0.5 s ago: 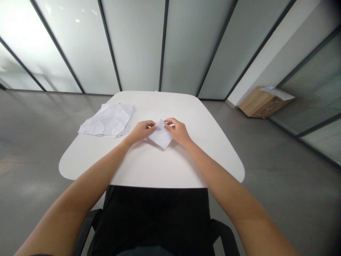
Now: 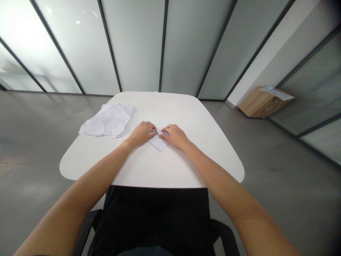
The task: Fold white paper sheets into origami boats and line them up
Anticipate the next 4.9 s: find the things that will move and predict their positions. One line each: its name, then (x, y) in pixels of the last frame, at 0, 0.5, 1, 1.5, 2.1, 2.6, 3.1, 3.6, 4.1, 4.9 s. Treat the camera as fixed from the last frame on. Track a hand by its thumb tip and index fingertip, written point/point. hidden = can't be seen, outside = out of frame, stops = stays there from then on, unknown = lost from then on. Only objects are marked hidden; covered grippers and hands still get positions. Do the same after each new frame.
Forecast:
folded white paper (origami boat): (159, 140) (160, 139) (160, 140) (159, 140) (161, 134) (159, 133) (160, 132) (159, 133) (160, 133) (160, 130)
left hand: (155, 133)/(156, 131) (156, 133)/(159, 131) (155, 134)/(161, 132) (154, 131)/(158, 133) (153, 131)/(157, 129) (151, 130)/(154, 126) (147, 131)/(152, 128) (144, 133)/(150, 135) (152, 134)/(155, 135) (156, 134)/(156, 132)
right hand: (161, 135)/(161, 132) (164, 131)/(161, 130) (163, 130)/(160, 130) (164, 134)/(160, 132) (168, 130)/(166, 129) (168, 132)/(166, 128) (172, 133)/(167, 131) (173, 134)/(169, 136) (169, 136)/(166, 137) (165, 134)/(163, 134)

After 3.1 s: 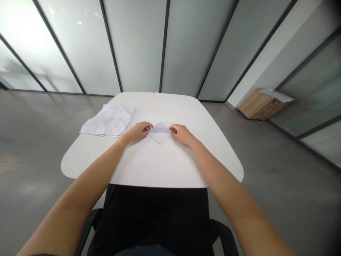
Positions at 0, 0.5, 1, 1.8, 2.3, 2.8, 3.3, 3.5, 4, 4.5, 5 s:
left hand: (148, 131)/(153, 128) (145, 133)/(151, 135) (153, 135)/(155, 135) (157, 135)/(157, 132) (155, 125)/(157, 123) (153, 130)/(154, 129) (148, 133)/(153, 131) (147, 134)/(153, 133) (154, 137)/(153, 136) (160, 141)/(157, 136) (160, 140)/(161, 132)
right hand: (173, 133)/(168, 131) (174, 135)/(170, 136) (170, 136)/(167, 137) (166, 134)/(164, 134) (169, 124)/(169, 124) (169, 131)/(165, 127) (172, 134)/(168, 133) (172, 135)/(167, 134) (171, 135)/(167, 137) (162, 139)/(161, 135) (168, 133)/(162, 130)

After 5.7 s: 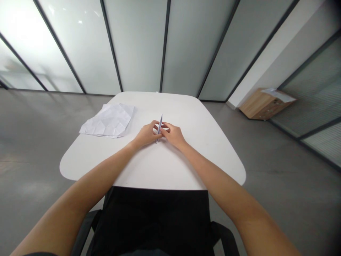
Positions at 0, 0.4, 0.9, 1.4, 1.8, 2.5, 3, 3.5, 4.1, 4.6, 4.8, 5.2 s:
folded white paper (origami boat): (160, 128) (161, 129) (161, 129) (164, 130) (164, 130) (162, 133) (161, 136) stops
left hand: (162, 135)/(161, 125) (163, 134)/(162, 123) (159, 133)/(163, 120) (161, 134)/(164, 121) (159, 134)/(163, 121) (159, 124)/(161, 130) (158, 135)/(162, 133) (156, 139)/(156, 135) (156, 135)/(155, 137) (155, 132)/(156, 131) stops
right hand: (160, 129)/(159, 123) (162, 129)/(161, 122) (163, 129)/(162, 122) (165, 130)/(164, 122) (169, 131)/(165, 125) (168, 127)/(163, 131) (164, 135)/(159, 131) (165, 136)/(163, 135) (166, 136)/(164, 137) (167, 134)/(164, 133) stops

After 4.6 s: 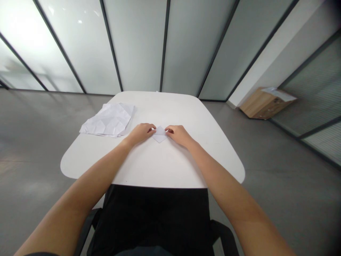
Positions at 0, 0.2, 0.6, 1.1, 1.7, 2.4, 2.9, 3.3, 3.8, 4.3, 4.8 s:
left hand: (155, 131)/(156, 130) (155, 131)/(155, 130) (155, 131)/(158, 130) (158, 131)/(158, 131) (153, 132)/(156, 131) (156, 135)/(157, 132) (155, 126)/(156, 126) (153, 132)/(153, 132) (152, 131)/(155, 130) (149, 133)/(154, 133) (152, 135)/(156, 137)
right hand: (166, 133)/(164, 132) (166, 133)/(164, 131) (166, 133)/(162, 131) (160, 132)/(161, 132) (167, 133)/(164, 132) (163, 140)/(161, 133) (166, 127)/(164, 127) (165, 132)/(164, 132) (168, 133)/(164, 131) (169, 133)/(165, 135) (167, 135)/(164, 136)

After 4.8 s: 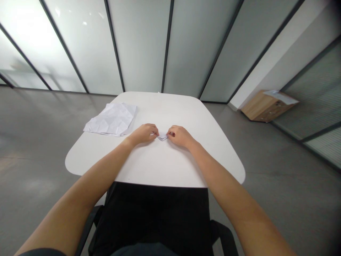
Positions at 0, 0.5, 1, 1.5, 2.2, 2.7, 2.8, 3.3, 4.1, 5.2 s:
left hand: (155, 135)/(158, 137) (160, 136)/(160, 136) (156, 135)/(160, 135) (156, 134)/(159, 135) (160, 132)/(159, 127) (162, 130)/(164, 128) (163, 132)/(164, 130) (161, 131)/(163, 128) (161, 133)/(159, 134) (161, 135)/(159, 133)
right hand: (169, 135)/(167, 136) (164, 136)/(165, 135) (167, 135)/(163, 135) (168, 134)/(164, 134) (166, 132)/(162, 128) (164, 128)/(163, 127) (163, 129)/(163, 128) (167, 130)/(165, 130) (166, 134)/(163, 134) (161, 135)/(162, 131)

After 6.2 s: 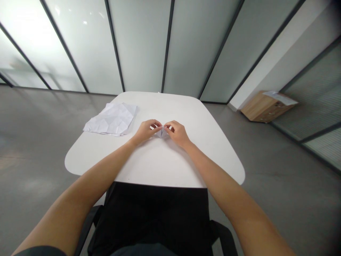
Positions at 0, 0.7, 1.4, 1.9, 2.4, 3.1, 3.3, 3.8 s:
folded white paper (origami boat): (162, 132) (161, 128) (161, 129) (161, 129) (181, 114) (208, 115) stops
left hand: (162, 127)/(161, 127) (151, 124)/(154, 124) (149, 125)/(153, 126) (153, 125)/(156, 124) (152, 129)/(155, 122) (152, 130)/(155, 129) (152, 130)/(155, 129) (134, 123)/(137, 117)
right hand: (164, 128)/(164, 128) (172, 128)/(172, 128) (172, 129)/(173, 129) (171, 130)/(167, 123) (189, 118)/(187, 117) (212, 116)/(212, 112) (201, 109)/(200, 107) unknown

